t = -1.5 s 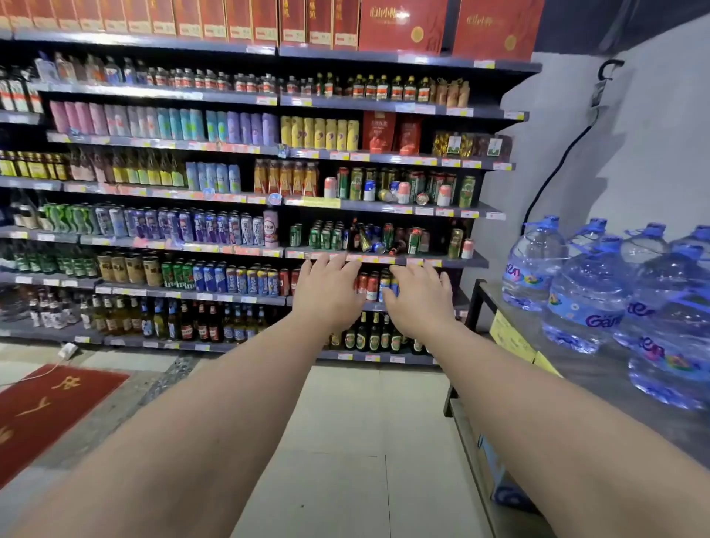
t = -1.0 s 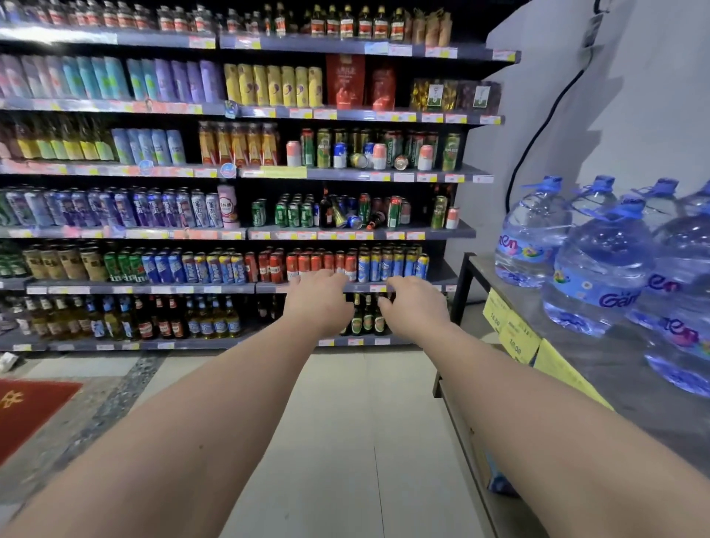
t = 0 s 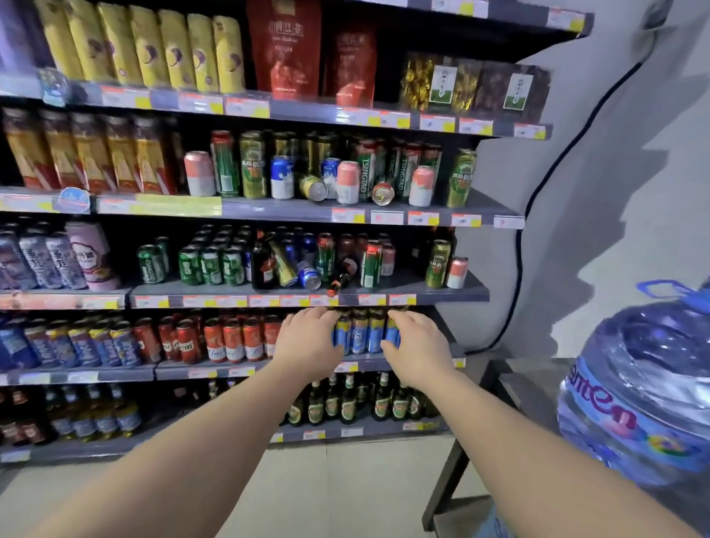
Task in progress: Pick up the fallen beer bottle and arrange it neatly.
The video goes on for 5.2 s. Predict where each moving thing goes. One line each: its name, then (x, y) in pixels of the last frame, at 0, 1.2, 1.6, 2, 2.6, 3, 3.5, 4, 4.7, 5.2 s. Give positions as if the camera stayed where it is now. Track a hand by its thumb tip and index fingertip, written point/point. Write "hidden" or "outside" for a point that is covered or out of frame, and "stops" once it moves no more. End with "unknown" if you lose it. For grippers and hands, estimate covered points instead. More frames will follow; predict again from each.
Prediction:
brown beer bottle with red cap: (343, 275) (343, 275) (343, 275) (340, 265) (353, 263) (427, 269) (468, 264) (456, 258) (439, 261) (435, 261)
tall gold beer can: (437, 264) (437, 264) (437, 264) (437, 264) (437, 264) (437, 264) (438, 259) (414, 257) (402, 253) (402, 254)
left hand: (342, 341)/(335, 309) (339, 290)/(330, 276) (342, 292)/(328, 287) (334, 273)/(330, 278) (352, 253)/(343, 238) (399, 270)/(393, 265) (436, 278)/(421, 266) (419, 279)/(410, 276) (406, 277)/(397, 277) (405, 282)/(393, 276)
right hand: (383, 337)/(392, 308) (355, 279)/(357, 268) (357, 274)/(354, 263) (349, 278)/(345, 259) (342, 272)/(348, 254) (410, 272)/(420, 266) (452, 266)/(466, 259) (440, 259)/(452, 255) (428, 254)/(442, 255) (426, 261)/(446, 249)

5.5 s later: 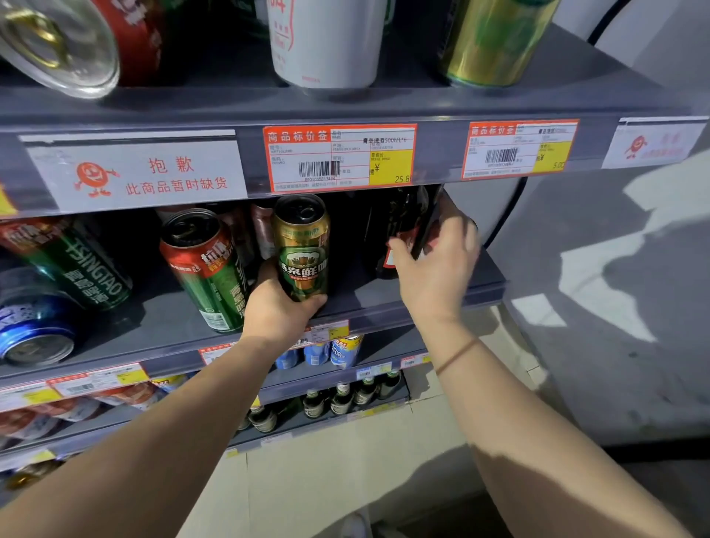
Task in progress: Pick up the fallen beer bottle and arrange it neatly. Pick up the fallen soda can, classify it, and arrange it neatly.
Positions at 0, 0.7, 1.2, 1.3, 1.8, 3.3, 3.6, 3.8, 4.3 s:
tall gold beer can: (302, 249) (336, 239) (333, 260) stops
pink and white can: (466, 235) (429, 288) (186, 327) (143, 322) (205, 276) hidden hidden hidden hidden
green and red Tsingtao can: (206, 270) (206, 270) (206, 270) (206, 270) (274, 261) hidden hidden hidden hidden
left hand: (323, 292)/(286, 264) (348, 285)/(318, 268) (199, 367)/(173, 313) (169, 361)/(129, 312) (226, 307)/(189, 296) unknown
right hand: (397, 239)/(439, 210) (387, 304)/(427, 279) (148, 357)/(198, 287) (184, 307)/(243, 258) (224, 295)/(269, 268) unknown

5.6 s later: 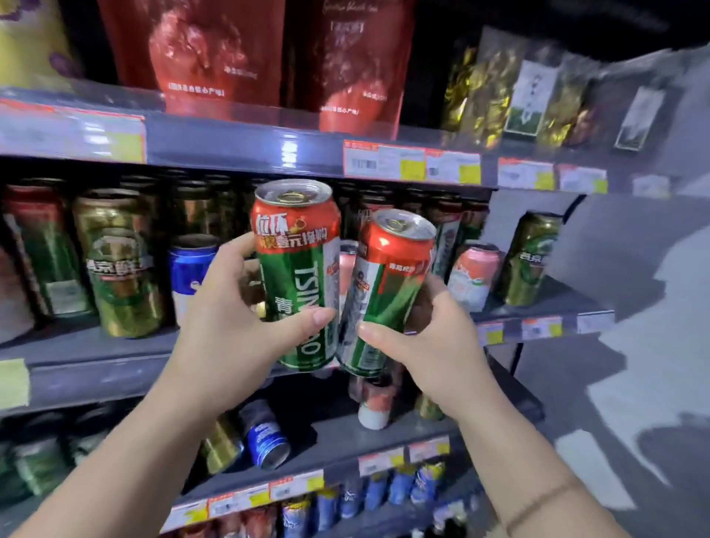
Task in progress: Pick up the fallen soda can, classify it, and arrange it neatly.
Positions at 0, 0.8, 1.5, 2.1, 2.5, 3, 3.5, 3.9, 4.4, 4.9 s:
green and red Tsingtao can: (384, 292) (554, 274) (528, 267) (522, 270) (522, 266) (505, 264) (479, 259) (470, 259) (497, 255) (496, 251)
green and red Tsingtao can: (297, 274) (459, 256) stops
green and red Tsingtao can: hidden hidden (410, 279) (418, 244) (418, 254) (404, 249) stops
pink and white can: (473, 277) (473, 277) (473, 277) (473, 277) (473, 277) (473, 277) (473, 277) (468, 271) (554, 269) (545, 286)
left hand: (330, 315)/(283, 242) (487, 268)/(440, 239) (432, 296)/(402, 267) (441, 245)/(415, 204) (440, 225)/(411, 199) (464, 312)/(461, 287) (493, 307)/(481, 267) (487, 301)/(470, 280) (512, 296)/(488, 280) (504, 290)/(475, 288)
right hand: (359, 327)/(387, 271) (537, 299)/(548, 268) (512, 289)/(523, 261) (504, 289)/(519, 260) (505, 285)/(518, 259) (491, 282)/(506, 250) (471, 279)/(477, 249) (467, 287)/(506, 250) (552, 283)/(573, 260) (541, 302)/(562, 277)

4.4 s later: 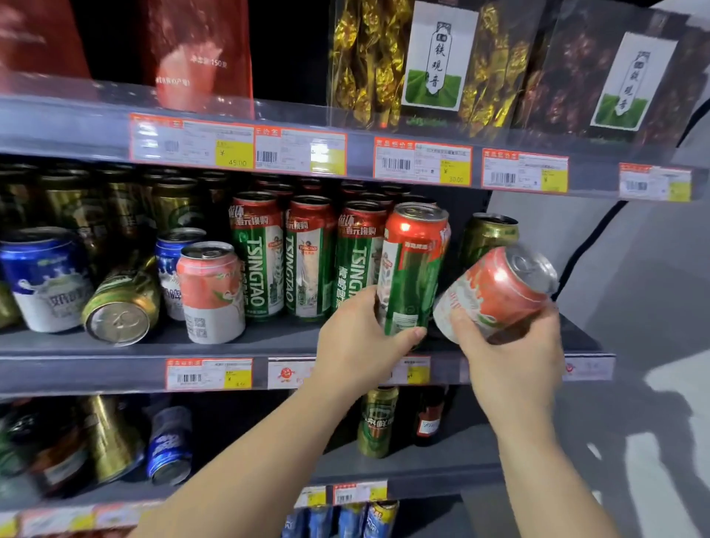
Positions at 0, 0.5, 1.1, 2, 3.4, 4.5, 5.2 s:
tall gold beer can: (377, 422) (377, 422) (377, 422) (377, 422) (339, 461) outside outside
green and red Tsingtao can: (410, 270) (426, 264) (408, 279) stops
pink and white can: (495, 294) (492, 316) (412, 331) (341, 435) (331, 428) stops
pink and white can: (211, 292) (211, 292) (211, 282) (232, 442) (255, 427) stops
tall gold beer can: (123, 306) (123, 306) (123, 306) (123, 306) (123, 306) hidden (144, 253)
left hand: (423, 326)/(400, 302) (436, 315)/(396, 309) (247, 288)/(171, 258) (254, 461)/(221, 426) (342, 517)/(339, 444) outside outside
right hand: (454, 315)/(507, 283) (456, 339)/(503, 305) (384, 368)/(420, 320) (319, 450)/(353, 441) (303, 518)/(335, 459) outside (53, 257)/(123, 213)

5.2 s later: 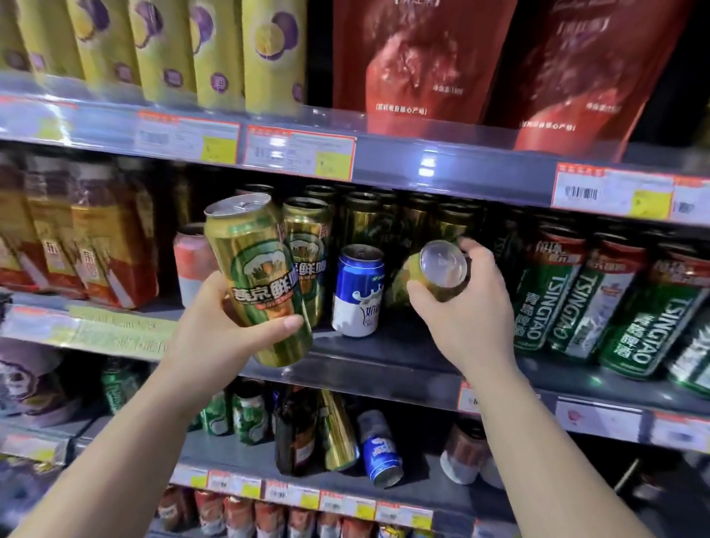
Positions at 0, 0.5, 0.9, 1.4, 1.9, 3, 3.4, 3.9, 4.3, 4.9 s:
tall gold beer can: (259, 280) (241, 289) (258, 297) (312, 291) (366, 269) (364, 316) stops
tall gold beer can: (430, 274) (404, 265) (401, 255) stops
blue and white can: (358, 291) (358, 291) (355, 286) (359, 283) (468, 306) (532, 336) (445, 474) (416, 427) (413, 419) (413, 419)
blue and white can: (461, 299) (461, 299) (461, 299) (461, 299) hidden (340, 420) (334, 474) (324, 493) stops
blue and white can: (379, 448) (379, 448) (379, 448) (379, 448) (379, 448) (379, 448) (379, 448) (379, 448) (378, 443) (382, 432)
left hand: (298, 323)/(266, 275) (281, 330)/(251, 284) (299, 339)/(263, 295) (351, 332)/(316, 298) (392, 303)/(354, 271) (367, 461)/(345, 395) (358, 517)/(336, 448) (349, 529)/(324, 471) (346, 537)/(319, 480) (349, 535)/(321, 474)
right hand: (409, 278)/(452, 241) (389, 217)/(422, 205) (330, 298)/(375, 253) (341, 300)/(369, 254) (449, 321)/(498, 278) (487, 347)/(537, 279) (427, 489)/(441, 443) (404, 437)/(436, 407) (365, 472)/(402, 451) (378, 433)/(403, 417)

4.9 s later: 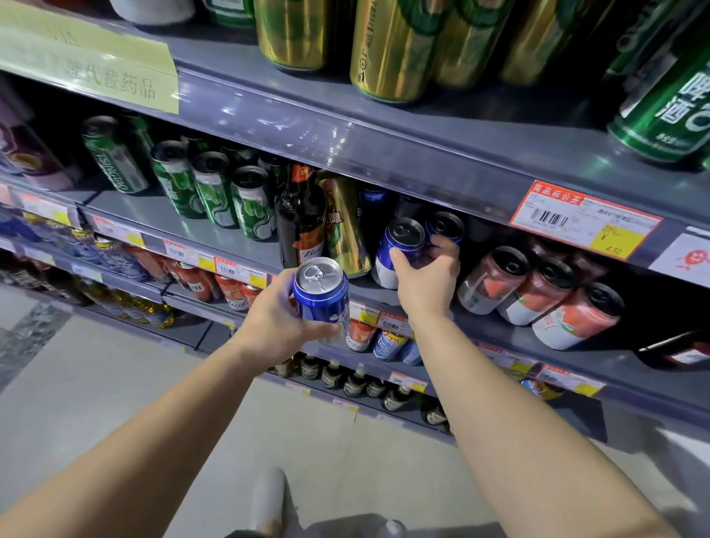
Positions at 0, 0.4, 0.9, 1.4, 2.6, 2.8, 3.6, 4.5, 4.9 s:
brown beer bottle with red cap: (679, 351) (679, 351) (679, 351) (679, 351) (679, 351) (679, 351) (679, 351) (688, 333) outside
blue and white can: (444, 233) (423, 218) (409, 209) (409, 209) (409, 209) (409, 209) hidden hidden hidden
blue and white can: (321, 297) (315, 296) (406, 283) (431, 272) (423, 270) stops
brown beer bottle with red cap: (302, 220) (302, 220) (302, 220) (302, 221) (703, 400) outside outside outside outside
left hand: (343, 333)/(321, 276) (336, 332)/(315, 279) (399, 318)/(389, 262) (315, 255)/(279, 250) (528, 388)/(521, 319) (696, 451)/(693, 379) (675, 376)/(644, 334) (653, 366)/(621, 332) (663, 361)/(624, 325)
right hand: (394, 250)/(427, 240) (386, 266)/(421, 238) (378, 314)/(406, 275) (404, 287)/(437, 286) (523, 383)/(563, 330) (690, 439)/outside (683, 369)/outside (666, 348)/(700, 327) (701, 382)/outside

